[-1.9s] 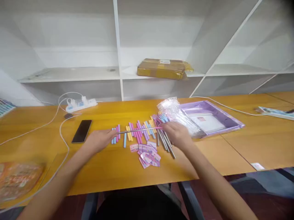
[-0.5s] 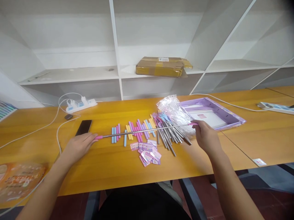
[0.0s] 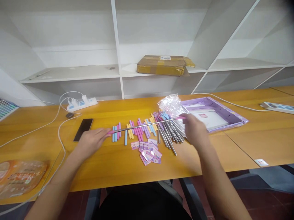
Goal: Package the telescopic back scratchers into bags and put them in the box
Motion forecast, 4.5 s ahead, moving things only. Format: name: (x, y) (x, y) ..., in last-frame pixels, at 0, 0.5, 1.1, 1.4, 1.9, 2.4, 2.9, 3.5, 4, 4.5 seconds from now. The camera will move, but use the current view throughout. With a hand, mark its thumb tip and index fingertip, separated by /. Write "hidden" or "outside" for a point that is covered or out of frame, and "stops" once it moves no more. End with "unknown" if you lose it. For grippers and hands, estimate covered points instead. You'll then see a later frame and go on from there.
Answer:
pink telescopic back scratcher: (144, 125) (136, 134) (136, 136) (142, 127) (148, 131) (151, 127) (134, 126) (132, 127) (131, 125) (131, 125)
clear plastic packaging bag: hidden hidden hidden hidden hidden hidden hidden hidden (191, 112) (208, 94)
left hand: (110, 135)/(113, 132) (127, 138)/(126, 136) (127, 138)/(126, 138) (90, 131)/(91, 132) (92, 136)/(91, 137) (95, 135)/(102, 132) (128, 131)/(131, 127) (127, 133)/(126, 134) (127, 132)/(128, 134) (129, 134)/(130, 134)
right hand: (185, 123)/(177, 117) (151, 133)/(148, 131) (153, 135)/(147, 133) (200, 126)/(191, 122) (210, 129)/(207, 125) (211, 122)/(207, 120) (148, 126)/(149, 127) (180, 114)/(185, 112) (191, 104)/(188, 103) (182, 106)/(179, 106)

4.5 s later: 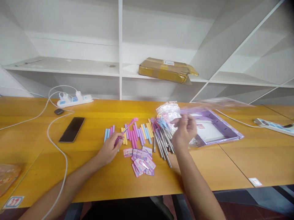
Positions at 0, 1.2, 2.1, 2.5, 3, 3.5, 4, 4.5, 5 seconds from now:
pink telescopic back scratcher: (125, 130) (151, 127) (126, 139) (125, 137) (116, 136) (114, 134) (110, 132) (113, 129) (123, 132)
clear plastic packaging bag: (214, 106) (118, 134) (113, 131) (106, 129) (105, 130) (101, 124) (107, 130) (113, 129) (122, 128)
left hand: (122, 140)/(123, 140) (121, 140)/(119, 145) (117, 134)/(116, 135) (111, 128)/(111, 129) (121, 137)/(121, 139) (114, 131)/(114, 132) (123, 140)/(123, 142) (121, 137)/(122, 137) (128, 149)/(128, 147)
right hand: (184, 116)/(180, 116) (151, 129)/(147, 137) (131, 142)/(129, 134) (132, 142)/(129, 140) (129, 145)/(129, 149) (132, 145)/(132, 143) (128, 147)/(134, 144) (131, 150)/(127, 150) (126, 149)/(127, 147)

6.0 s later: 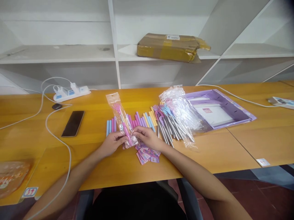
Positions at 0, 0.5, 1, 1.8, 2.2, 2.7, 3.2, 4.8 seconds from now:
pink telescopic back scratcher: (124, 123) (129, 153) (125, 170) (127, 173) (128, 172) (128, 173) (128, 173) (135, 146)
clear plastic packaging bag: (122, 120) (129, 154) (124, 166) (126, 168) (127, 167) (128, 168) (128, 168) (135, 139)
pink and purple label card: hidden hidden (146, 144) (132, 132) (132, 128) (131, 134) (131, 138) (135, 112)
left hand: (128, 137)/(128, 142) (124, 132)/(124, 127) (122, 130)/(122, 137) (128, 135)/(129, 137) (129, 136)/(132, 135) (129, 137)/(130, 140) (129, 137)/(131, 137) (113, 125)/(114, 124)
right hand: (133, 133)/(134, 136) (126, 155)/(128, 153) (147, 149)/(147, 141) (136, 133)/(137, 131) (137, 130)/(137, 129) (136, 133)/(131, 131) (135, 137)/(129, 137) (137, 146)/(137, 144)

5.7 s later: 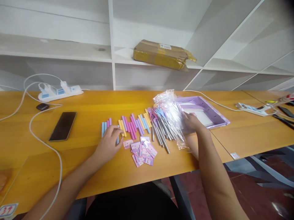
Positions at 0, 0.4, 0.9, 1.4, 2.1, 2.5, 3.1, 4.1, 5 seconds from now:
purple cardboard display box: (202, 112) (199, 116) (195, 116) stops
pile of clear plastic bags: (171, 110) (165, 108) (159, 105) (162, 106) (162, 106) (160, 104) (161, 106) stops
loose clear plastic bag: (180, 136) (180, 136) (180, 136) (167, 132) (151, 127) (165, 113) hidden hidden hidden
light blue handle grip: (103, 128) (102, 127) (100, 126) (99, 125) (98, 125) (94, 121) (95, 123) (119, 134) (121, 137)
blue-claw telescopic back scratcher: hidden hidden hidden hidden hidden hidden (160, 129) (142, 122) (142, 127)
row of colorful handle grips: (129, 126) (128, 127) (124, 128) (124, 126) (124, 124) stops
pile of metal back scratcher rods: (163, 127) (160, 126) (155, 125) (157, 124) stops
left hand: (124, 138)/(125, 134) (121, 138)/(117, 123) (119, 134)/(112, 120) (126, 136)/(124, 123) (126, 133)/(124, 121) (108, 124)/(98, 114) (95, 126)/(94, 124) (118, 136)/(119, 135) (118, 139)/(121, 135)
right hand: (183, 113)/(182, 114) (172, 112)/(175, 113) (166, 112)/(170, 108) (141, 145)/(140, 132) (156, 129)/(154, 120) (170, 107)/(171, 101) (156, 116)/(158, 119) (155, 115)/(152, 120) (158, 117)/(152, 121)

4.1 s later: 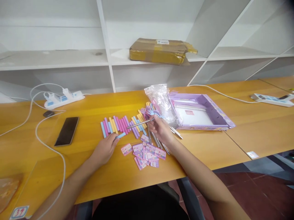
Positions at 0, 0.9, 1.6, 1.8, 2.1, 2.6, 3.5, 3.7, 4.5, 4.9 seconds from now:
light blue handle grip: (120, 136) (121, 139) (123, 141) (124, 141) (125, 143) (126, 145) (124, 145) (120, 144) (95, 143) (84, 143)
blue-claw telescopic back scratcher: (142, 123) (142, 129) (139, 131) (139, 132) (139, 135) (138, 137) (133, 141) (133, 144) (143, 133) (147, 131)
left hand: (118, 138)/(120, 138) (118, 142)/(122, 137) (119, 144)/(124, 138) (120, 145)/(125, 138) (120, 147)/(125, 141) (120, 148)/(126, 143) (122, 147)/(124, 146) (121, 147)/(124, 147) unknown
right hand: (154, 116)/(152, 120) (157, 117)/(152, 122) (148, 124)/(142, 129) (146, 126)/(139, 132) (147, 130)/(138, 135) (143, 133)/(136, 140) (146, 135)/(137, 133) (145, 140)/(137, 138) (204, 125)/(199, 123) (213, 124)/(207, 121)

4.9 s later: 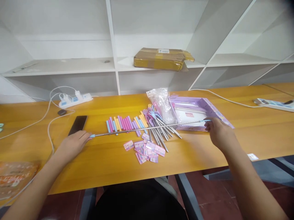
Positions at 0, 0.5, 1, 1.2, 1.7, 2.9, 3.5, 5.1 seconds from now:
light blue handle grip: (92, 136) (126, 137) (125, 138) (123, 137) (84, 133) (115, 127) (127, 134) (111, 130)
blue-claw telescopic back scratcher: (148, 128) (135, 135) (133, 137) (132, 137) (151, 128) (142, 121) (134, 133) (156, 119)
left hand: (90, 138)/(89, 138) (123, 139)/(121, 140) (122, 140)/(122, 139) (121, 139)/(120, 138) (78, 135)/(82, 133) (112, 130)/(115, 128) (120, 137)/(127, 134) (110, 134)/(113, 130)
right hand: (210, 124)/(204, 121) (160, 135)/(150, 129) (149, 137)/(145, 135) (152, 137)/(146, 134) (220, 126)/(214, 119) (174, 122)/(168, 117) (149, 134)/(147, 133) unknown

